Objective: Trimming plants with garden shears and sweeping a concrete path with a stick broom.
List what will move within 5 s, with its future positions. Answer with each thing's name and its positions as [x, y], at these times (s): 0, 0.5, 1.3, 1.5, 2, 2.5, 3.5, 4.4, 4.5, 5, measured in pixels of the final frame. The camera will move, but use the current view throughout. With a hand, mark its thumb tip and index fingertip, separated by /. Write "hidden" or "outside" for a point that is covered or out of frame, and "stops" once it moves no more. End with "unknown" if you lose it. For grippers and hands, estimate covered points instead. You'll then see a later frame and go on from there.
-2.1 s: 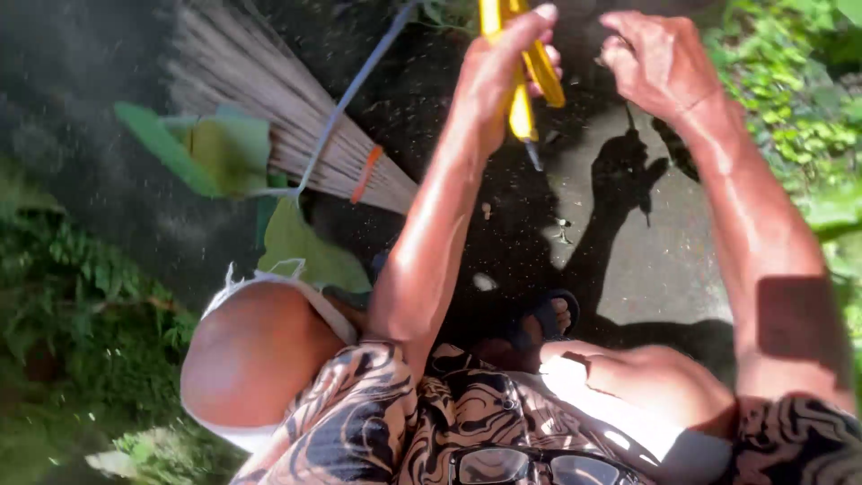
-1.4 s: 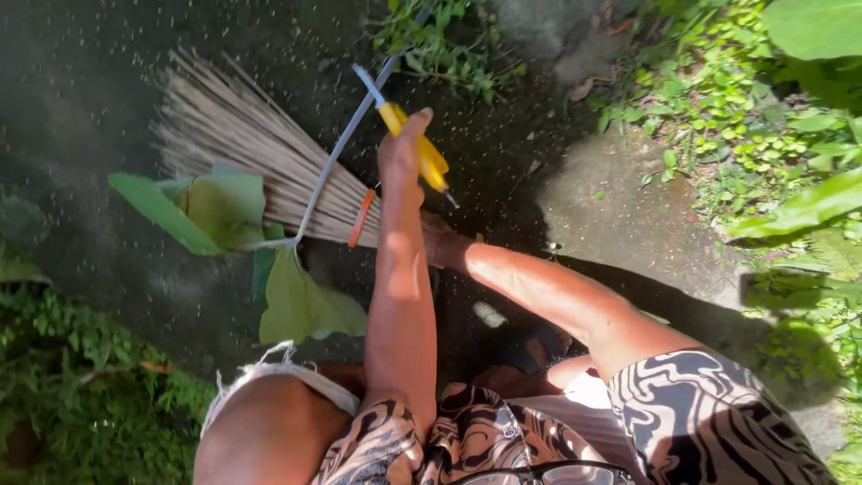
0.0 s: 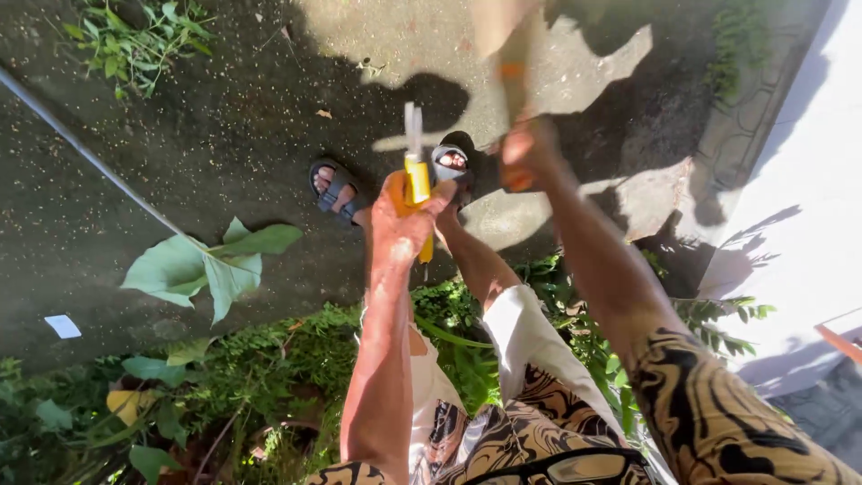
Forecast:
yellow-handled garden shears: [418, 182] [246, 234] [19, 325] [24, 337] outside outside outside outside outside outside
stick broom with orange handle: [509, 47] [345, 49] [76, 90] [102, 78] outside outside outside outside outside outside
left hand: [446, 195]/[420, 183] [271, 226]/[266, 225] outside/[55, 313] [3, 342]/[63, 324] outside outside outside outside outside outside
right hand: [502, 139]/[510, 134] [438, 185]/[446, 138] [210, 219]/[201, 155] [185, 188]/[216, 149] [57, 267]/[60, 225] outside outside outside outside outside

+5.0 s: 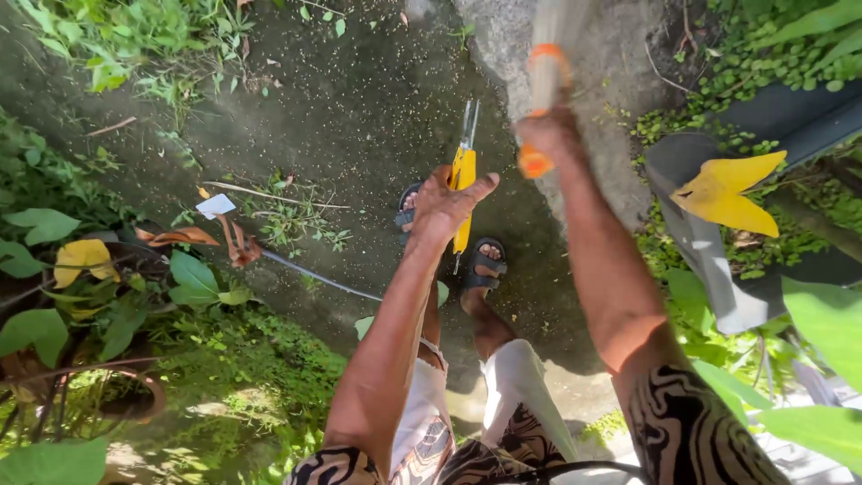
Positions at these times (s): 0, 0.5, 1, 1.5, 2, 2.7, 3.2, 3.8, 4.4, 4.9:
yellow-handled garden shears: [463, 175] [383, 148] [350, 105] [304, 113] [306, 149] [290, 185] [269, 301] [336, 390] [357, 431] [333, 420]
stick broom with orange handle: [555, 38] outside outside outside [246, 12] outside [229, 227] [252, 295] [404, 368] [303, 345]
left hand: [497, 181]/[465, 178] [407, 148]/[386, 151] [362, 94]/[358, 116] [317, 96]/[315, 120] [322, 138]/[330, 151] [291, 166]/[307, 181] [263, 293]/[287, 285] [325, 397]/[347, 375] [347, 445]/[367, 416] [317, 432]/[342, 402]
right hand: [528, 131]/[549, 114] [474, 89]/[516, 46] outside [387, 64]/outside [347, 93]/[338, 24] [390, 123]/[426, 75] [316, 274]/[305, 229] [294, 292]/[302, 282] [392, 343]/[402, 321] [331, 341]/[319, 310]

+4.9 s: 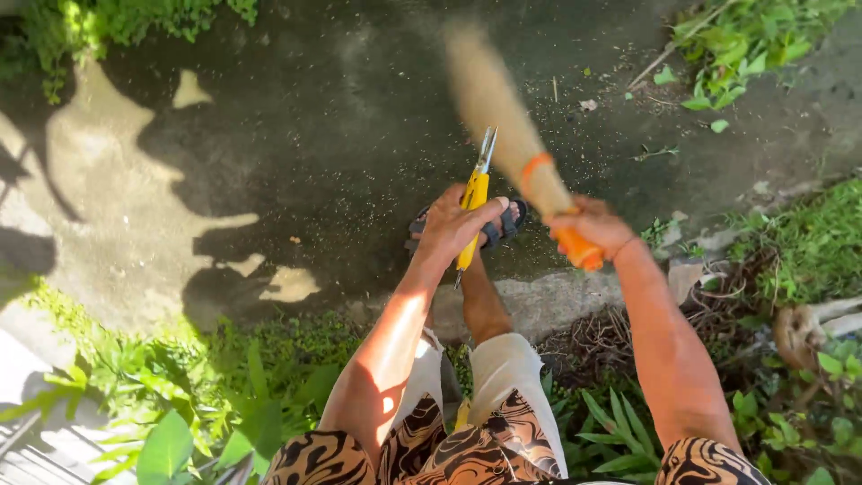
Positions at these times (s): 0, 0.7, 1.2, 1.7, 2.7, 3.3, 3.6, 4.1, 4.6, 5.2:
yellow-handled garden shears: [474, 197] [748, 161] outside outside outside outside outside outside outside outside
stick broom with orange handle: [512, 131] [777, 160] [789, 30] [754, 89] outside outside outside outside outside outside
left hand: [506, 207]/[479, 203] [790, 179]/[717, 161] outside/[829, 5] outside outside outside outside outside outside outside
right hand: [557, 222]/[566, 199] [725, 250]/[736, 242] [723, 57]/[709, 66] [698, 83]/[688, 108] outside [814, 35]/[806, 57] outside outside outside outside

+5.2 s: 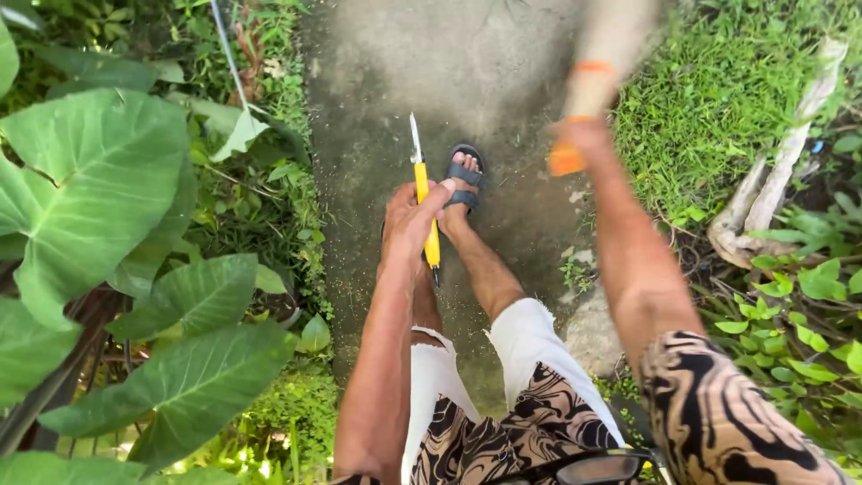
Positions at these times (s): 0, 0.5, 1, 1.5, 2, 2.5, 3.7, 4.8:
yellow-handled garden shears: [423, 189] [467, 148] [479, 117] [400, 52] outside [608, 86] [604, 323] [589, 467]
stick broom with orange handle: [603, 47] [626, 28] [382, 55] outside outside [439, 47] [599, 326] [502, 402]
left hand: [450, 186]/[435, 187] [501, 147]/[479, 151] [523, 113]/[499, 124] [431, 43]/[414, 61] outside [644, 104]/[603, 101] [613, 342]/[589, 326] outside/[579, 444]
right hand: [543, 141]/[567, 136] [576, 128]/[609, 106] [475, 131]/[478, 117] [573, 30]/[593, 20] [507, 128]/[558, 94] [487, 196]/[499, 148] [545, 365]/[535, 352] [475, 406]/[462, 400]

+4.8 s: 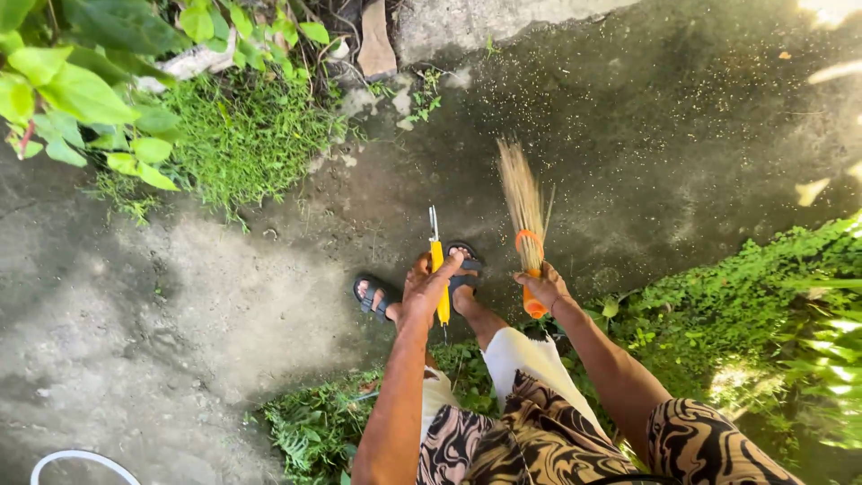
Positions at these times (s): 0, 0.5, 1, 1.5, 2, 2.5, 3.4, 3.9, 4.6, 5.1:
yellow-handled garden shears: [438, 263] [372, 314] [256, 436] outside outside outside outside outside outside outside
stick broom with orange handle: [525, 216] [427, 243] [270, 336] outside outside outside outside outside outside outside
left hand: [458, 253]/[434, 258] [380, 303]/[379, 306] [241, 438]/[268, 423] outside outside outside outside outside outside outside
right hand: [509, 273]/[528, 264] [452, 300]/[478, 268] [330, 381]/[338, 348] outside outside outside outside outside outside outside

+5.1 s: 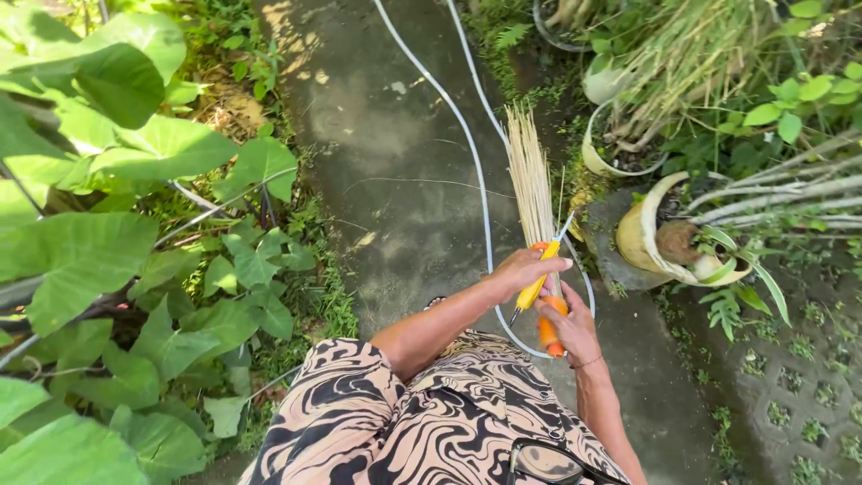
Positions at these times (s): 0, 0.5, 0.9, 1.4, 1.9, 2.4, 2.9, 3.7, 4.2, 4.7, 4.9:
yellow-handled garden shears: [544, 261] [528, 254] [517, 249] [471, 220] [422, 150] outside outside outside outside outside outside
stick broom with orange handle: [536, 216] [515, 215] [520, 201] [480, 172] [424, 103] outside outside outside outside outside outside
left hand: [566, 266]/[554, 270] [549, 262]/[538, 264] [539, 252]/[531, 256] [488, 222]/[483, 227] [437, 141]/[435, 151] outside outside outside outside outside outside
right hand: [537, 306]/[558, 285] [521, 301]/[539, 276] [522, 290]/[539, 271] [484, 256]/[486, 251] [438, 175]/[442, 177] [401, 8]/[406, 19] outside outside outside outside outside

